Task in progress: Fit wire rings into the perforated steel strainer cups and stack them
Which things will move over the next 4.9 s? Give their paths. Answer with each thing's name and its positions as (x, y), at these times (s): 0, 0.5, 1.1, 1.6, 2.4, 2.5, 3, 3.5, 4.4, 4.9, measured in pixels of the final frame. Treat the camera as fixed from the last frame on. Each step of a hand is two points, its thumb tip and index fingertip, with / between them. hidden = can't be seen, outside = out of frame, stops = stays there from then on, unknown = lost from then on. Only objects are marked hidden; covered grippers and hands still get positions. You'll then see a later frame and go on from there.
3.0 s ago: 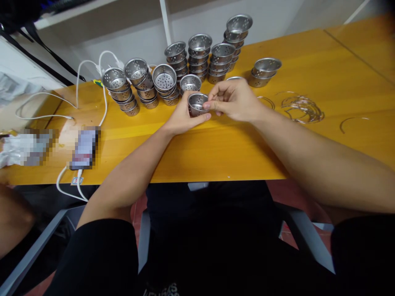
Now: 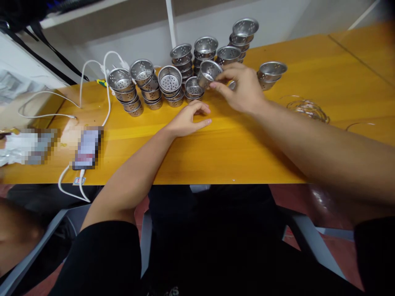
perforated steel strainer cup: (209, 75) (194, 82) stops
perforated steel strainer cup: (244, 84) (244, 84) (236, 90) (210, 107) (207, 109) (207, 109) (205, 107) (203, 107) stops
thin wire ring: hidden hidden hidden hidden (266, 103) (266, 103) (251, 90) (217, 90) (214, 95) (210, 91)
left hand: (209, 123)/(209, 115) (208, 123)/(209, 116) (208, 123)/(207, 116) (213, 127)/(211, 97) (212, 125)/(207, 103) (212, 125)/(207, 103) (212, 123)/(206, 98) (211, 125)/(203, 97) (210, 121)/(204, 93) (212, 124)/(203, 98)
right hand: (203, 85)/(212, 89) (189, 94)/(198, 86) (239, 100)/(237, 99) (217, 123)/(217, 121) (271, 105)/(279, 108) (269, 106)/(276, 107) (249, 93)/(247, 92) (209, 97)/(217, 95) (203, 102)/(211, 101) (204, 97)/(212, 96)

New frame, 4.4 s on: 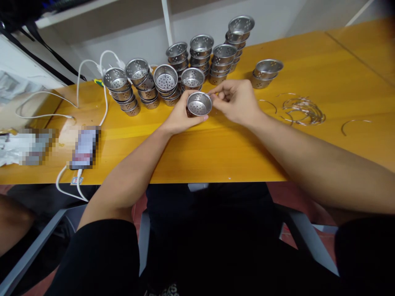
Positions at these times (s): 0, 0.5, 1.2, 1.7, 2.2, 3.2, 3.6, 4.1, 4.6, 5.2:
thin wire ring: (210, 94) (206, 89) (208, 93) (209, 93) (208, 96) (210, 91) (209, 94) (210, 94) (208, 96) (203, 106)
right hand: (199, 101)/(207, 100) (200, 96)/(208, 95) (199, 100)/(209, 99) (202, 102)/(209, 100) (198, 102)/(208, 100) (201, 98)/(211, 96) (199, 102)/(210, 100) (201, 101)/(209, 100) (199, 102)/(208, 100) (209, 110)/(211, 103)

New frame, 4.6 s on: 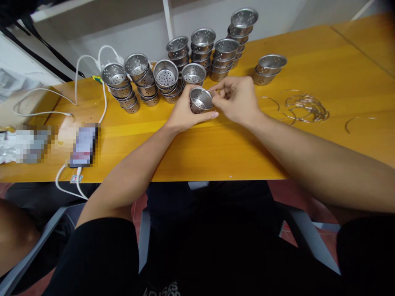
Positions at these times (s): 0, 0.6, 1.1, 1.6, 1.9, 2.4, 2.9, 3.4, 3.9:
perforated steel strainer cup: (201, 100) (200, 102) (201, 102) (198, 99) (197, 99) (220, 86) (211, 85) stops
thin wire ring: (209, 93) (204, 103) (203, 103) (200, 101) hidden hidden hidden hidden hidden
left hand: (215, 118)/(203, 91) (212, 113)/(206, 95) (211, 116)/(206, 95) (209, 110)/(198, 89) (212, 111)/(201, 90) (206, 111)/(202, 96) (203, 112)/(202, 103) stops
right hand: (200, 99)/(209, 97) (210, 107)/(212, 100) (205, 109)/(212, 101) (203, 109)/(206, 102) (200, 123)/(203, 111) (222, 98)/(224, 91) (211, 92)/(218, 84) (233, 79)/(233, 73) (260, 73)/(269, 71)

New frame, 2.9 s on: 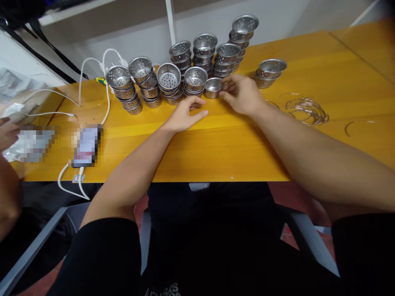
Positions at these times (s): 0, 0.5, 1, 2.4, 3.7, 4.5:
perforated steel strainer cup: (272, 69) (272, 69) (267, 67) (206, 107) stops
thin wire ring: (273, 104) (273, 104) (273, 104) (273, 104) (267, 103) (223, 114)
left hand: (205, 114)/(204, 105) (205, 115)/(205, 106) (206, 116)/(205, 107) (213, 124)/(209, 100) (212, 122)/(207, 100) (211, 121)/(206, 99)
right hand: (213, 95)/(220, 86) (235, 82)/(234, 76) (261, 77)/(270, 74) unknown

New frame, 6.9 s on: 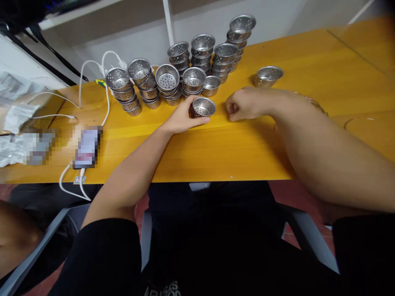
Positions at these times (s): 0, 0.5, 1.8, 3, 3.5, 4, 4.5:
thin wire ring: (227, 115) (237, 113) (227, 91) (209, 91) (209, 94) (209, 95) (207, 97)
left hand: (211, 122)/(204, 101) (211, 124)/(205, 102) (210, 120)/(203, 95) (210, 119)/(200, 96) (213, 117)/(201, 96) (214, 116)/(201, 95) (212, 112)/(202, 96)
right hand: (233, 115)/(233, 116) (236, 108)/(229, 109) (230, 93)/(225, 92) (202, 96)/(207, 96) (202, 100)/(205, 99) (201, 102)/(205, 100) (202, 92)/(204, 98)

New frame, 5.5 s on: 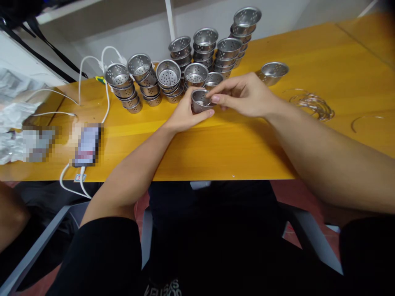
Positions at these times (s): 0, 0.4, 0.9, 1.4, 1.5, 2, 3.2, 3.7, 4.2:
perforated steel strainer cup: (202, 101) (200, 100) (224, 72) (217, 71) (217, 72) (216, 75) stops
perforated steel strainer cup: (273, 73) (273, 73) (273, 73) (273, 73) (273, 73) hidden (205, 103) stops
right hand: (205, 104)/(208, 99) (206, 112)/(210, 107) (226, 90)/(228, 83) (214, 81)/(216, 82) (214, 81)/(215, 82) (261, 65)/(255, 56) unknown

